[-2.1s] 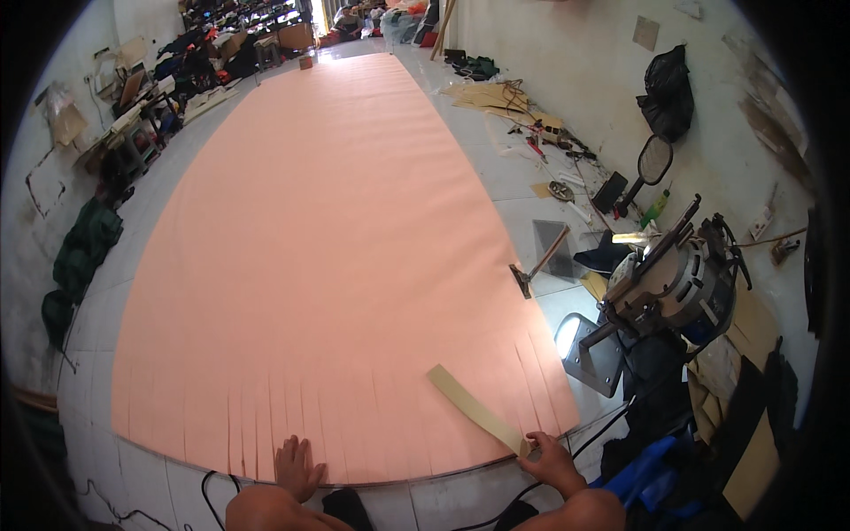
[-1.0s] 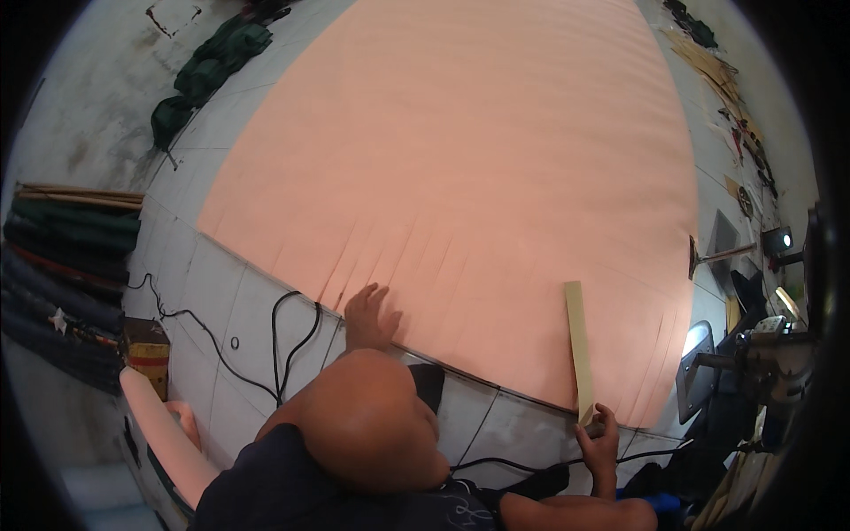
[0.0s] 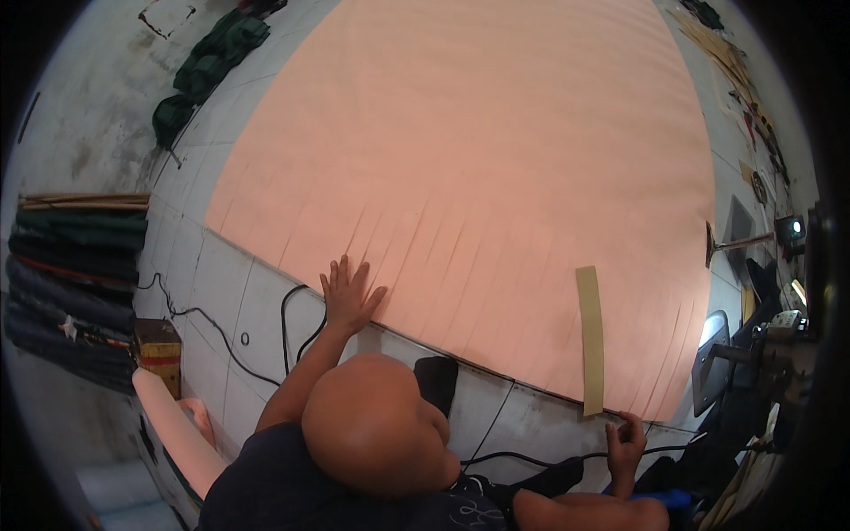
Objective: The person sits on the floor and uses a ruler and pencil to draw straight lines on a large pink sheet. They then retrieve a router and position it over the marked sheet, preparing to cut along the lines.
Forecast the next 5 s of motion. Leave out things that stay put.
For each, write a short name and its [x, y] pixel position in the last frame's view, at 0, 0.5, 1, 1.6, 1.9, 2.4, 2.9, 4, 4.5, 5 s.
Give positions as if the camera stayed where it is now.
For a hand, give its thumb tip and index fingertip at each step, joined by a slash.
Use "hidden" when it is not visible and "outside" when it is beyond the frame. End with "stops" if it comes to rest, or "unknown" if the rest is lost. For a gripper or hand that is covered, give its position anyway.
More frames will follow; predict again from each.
short pencil: hidden hidden hidden hidden hidden hidden hidden [581, 385] [542, 409] [570, 411]
left hand: [384, 291]/[363, 264] [401, 305]/[385, 272] [424, 324]/[415, 288] [442, 335]/[440, 298] [453, 346]/[454, 306] [468, 360]/[473, 321] [480, 372]/[495, 334] [496, 379]/[515, 348] [499, 368]/[517, 346] [502, 370]/[520, 347]
right hand: [609, 427]/[620, 417] [612, 427]/[621, 418] [612, 427]/[622, 419] [613, 426]/[622, 419] [612, 427]/[622, 419] [612, 426]/[622, 418] [610, 427]/[621, 418] [578, 389]/[576, 385] [538, 409]/[542, 405] [564, 414]/[566, 410]

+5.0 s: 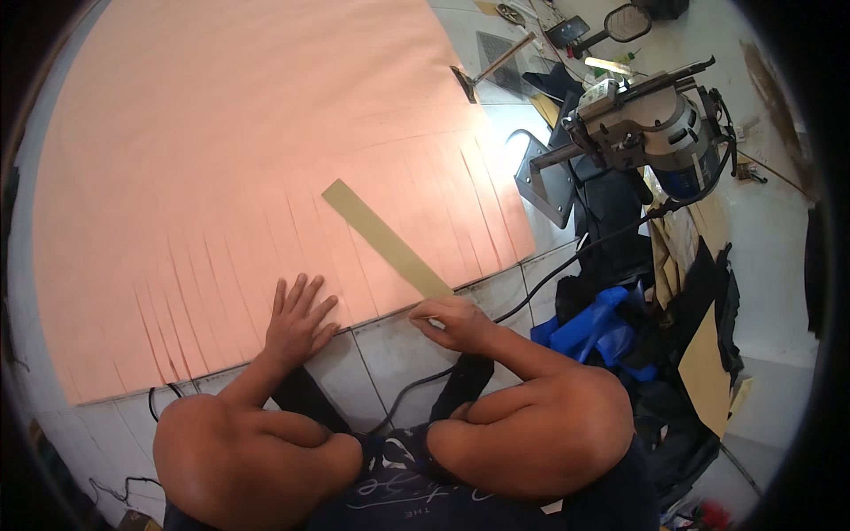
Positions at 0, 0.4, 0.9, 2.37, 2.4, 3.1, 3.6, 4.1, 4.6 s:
short pencil: [420, 317] [413, 308] [405, 295] [399, 304] [399, 305] [394, 294] [397, 300] [396, 300] [432, 267]
left hand: [336, 328]/[333, 298] [332, 329]/[326, 297] [351, 317]/[347, 284] [377, 313]/[367, 277] stops
right hand: [416, 324]/[415, 319] [407, 310]/[400, 311] [402, 301]/[400, 297] [394, 300]/[398, 301] [395, 302]/[397, 302] [392, 296]/[387, 295] [396, 298]/[401, 300] [393, 295]/[397, 296] [424, 256]/[414, 260]

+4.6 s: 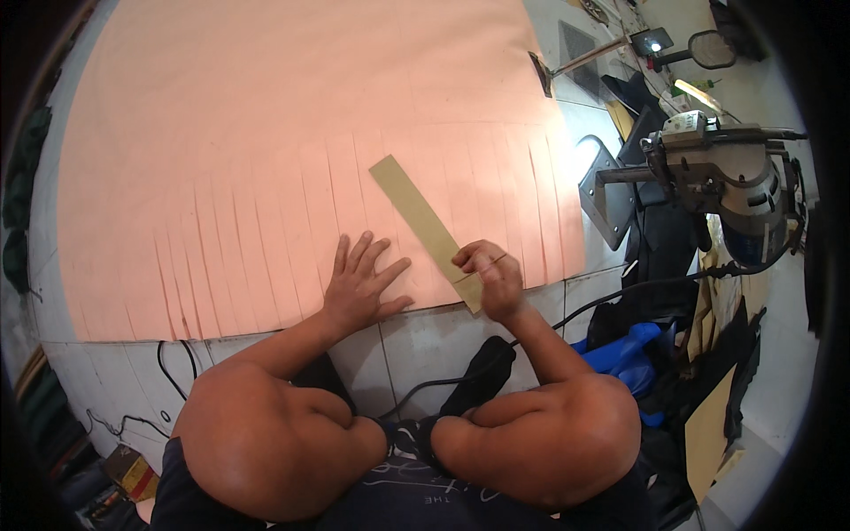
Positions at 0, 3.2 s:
tan cardboard ruler strip: [428, 230] outside
left hand: [407, 300]/[404, 261] outside
right hand: [471, 257]/[460, 259] outside

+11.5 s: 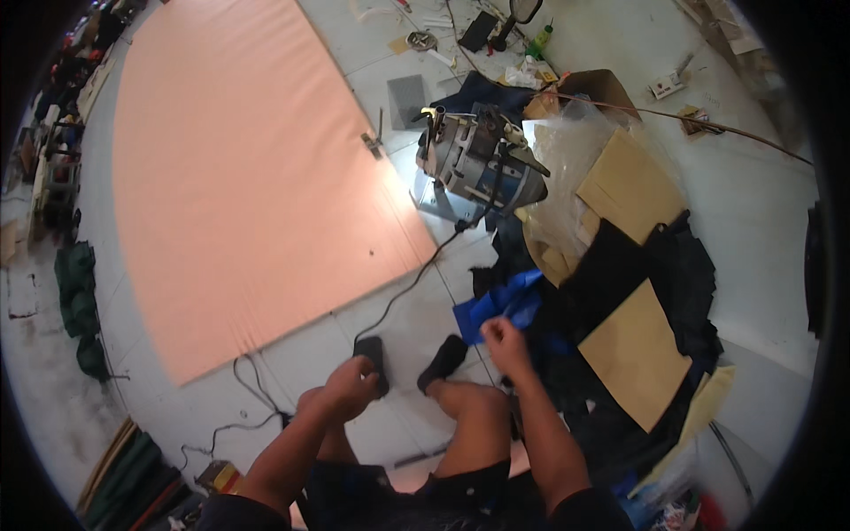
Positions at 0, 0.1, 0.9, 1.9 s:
electric fabric cutting machine: [478, 162] [478, 162] [481, 153] [509, 224]
black power cord: [393, 301] [393, 301] [430, 271] [410, 299]
left hand: [378, 394]/[369, 375] [379, 365]/[369, 347] [412, 303]/[405, 296] [378, 311]/[367, 307]
right hand: [476, 351]/[477, 346] [484, 303]/[486, 297] [479, 187]/[490, 163] [494, 262]/[508, 241]

